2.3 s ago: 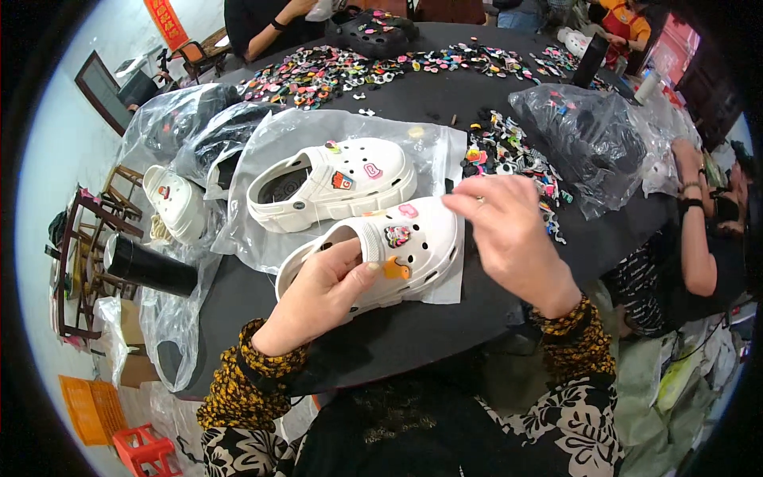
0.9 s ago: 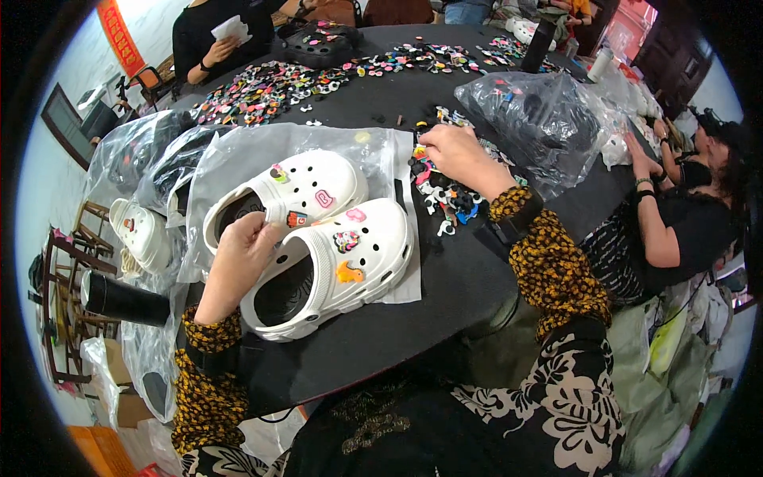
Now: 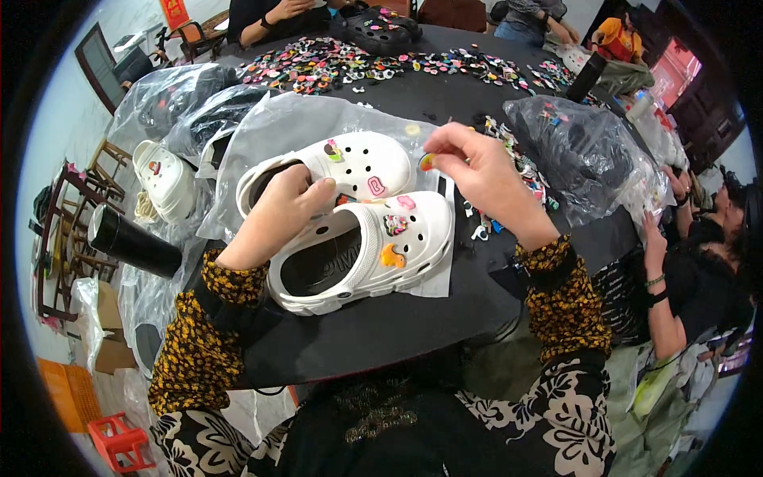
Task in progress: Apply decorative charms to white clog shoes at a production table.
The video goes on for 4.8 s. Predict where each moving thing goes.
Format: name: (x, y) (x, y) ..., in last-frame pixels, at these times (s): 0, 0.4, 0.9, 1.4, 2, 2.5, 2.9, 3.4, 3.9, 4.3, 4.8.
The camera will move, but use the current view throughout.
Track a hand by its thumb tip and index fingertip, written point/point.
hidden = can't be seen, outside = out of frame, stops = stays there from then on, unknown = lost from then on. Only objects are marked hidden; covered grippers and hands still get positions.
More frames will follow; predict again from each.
white clog with pink square charm: (331, 173) (341, 165) (345, 168) (340, 166) (338, 154) (347, 157) (341, 157) (335, 157) (333, 157) (328, 155) (325, 155)
round yellow-orange charm: (427, 161) (432, 196) (424, 207) (415, 176) (391, 117) (391, 124) (393, 125) (383, 123) (380, 131) (383, 132) (386, 141)
left hand: (329, 183)/(318, 197) (331, 173)/(339, 169) (342, 186)/(352, 174) (335, 179)/(344, 167) (341, 169)/(349, 157) (346, 171)/(349, 161) (345, 162)/(343, 161) (338, 163)/(344, 147) (329, 174)/(336, 151) (333, 176)/(335, 151) (339, 183)/(341, 163)
right hand: (439, 157)/(431, 151) (441, 189)/(430, 186) (435, 215)/(432, 204) (428, 185)/(424, 175) (407, 125)/(404, 116) (404, 136)/(402, 127) (409, 141)/(402, 129) (407, 167)/(390, 125) (410, 158)/(388, 134) (408, 169)/(395, 133) (403, 180)/(392, 141)

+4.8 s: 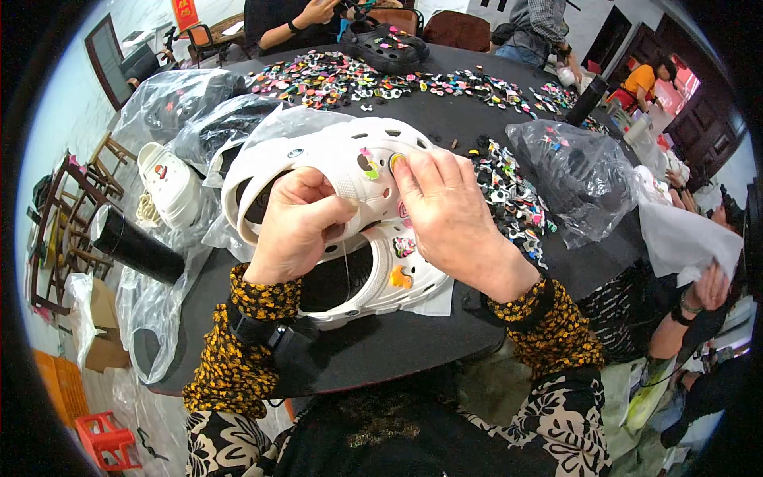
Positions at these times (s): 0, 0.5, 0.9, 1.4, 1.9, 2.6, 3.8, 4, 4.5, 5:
white clog with pink square charm: (339, 175) (338, 180) (337, 181) (345, 174) (340, 169) (323, 168) (335, 192) stops
round yellow-orange charm: (397, 163) (392, 150) (390, 154) (394, 164) (397, 174) (364, 136) (369, 161) stops
left hand: (350, 203)/(353, 184) (340, 188)/(342, 169) (337, 191)/(347, 160) (325, 213)/(344, 166) (328, 218)/(346, 174) (308, 170)/(309, 172) (203, 208)/(238, 159) (136, 236)/(182, 179) (145, 235)/(195, 189) (128, 262)/(183, 213)
right hand: (412, 203)/(402, 164) (409, 166)/(400, 154) (394, 168)/(398, 157) (392, 170)/(401, 124) (397, 180)/(410, 113) (434, 161)/(445, 119) (350, 266)/(339, 227) (328, 270)/(309, 228) (342, 258)/(329, 235) (323, 220)/(315, 203)

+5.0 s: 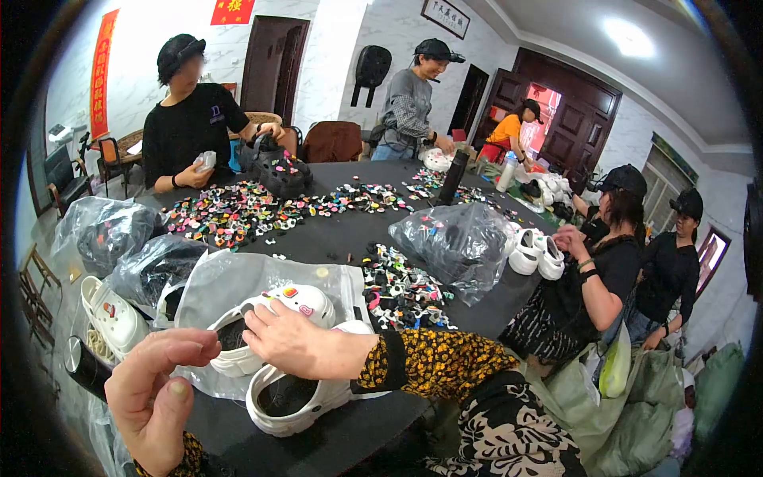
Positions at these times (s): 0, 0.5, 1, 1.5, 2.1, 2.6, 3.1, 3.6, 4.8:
white clog with orange animal charm: (320, 389) (323, 387) (372, 363) (459, 299) (488, 281) (479, 278) (476, 273) (470, 264) (241, 335)
white clog with pink square charm: (272, 317) (272, 320) (326, 284) (453, 245) (501, 238) (484, 240) (485, 237) (487, 232) (463, 241)
round yellow-orange charm: (290, 292) (296, 294) (372, 265) (463, 254) (522, 246) (506, 238) (507, 236) (510, 233) hidden
left hand: (183, 380)/(200, 347) (154, 416)/(170, 366) (172, 418)/(182, 377) (202, 402)/(222, 364) (232, 389)/(248, 362) (241, 385)/(258, 367) (254, 383)/(269, 367) (273, 365)/(266, 368) (207, 402)/(173, 336)
right hand: (267, 345)/(257, 332) (279, 353)/(277, 350) (339, 313)/(336, 309) (449, 267)/(449, 259) (481, 248)/(482, 249) (463, 250)/(464, 249) (460, 247)/(462, 245) (462, 241)/(465, 240) (469, 247)/(467, 223)

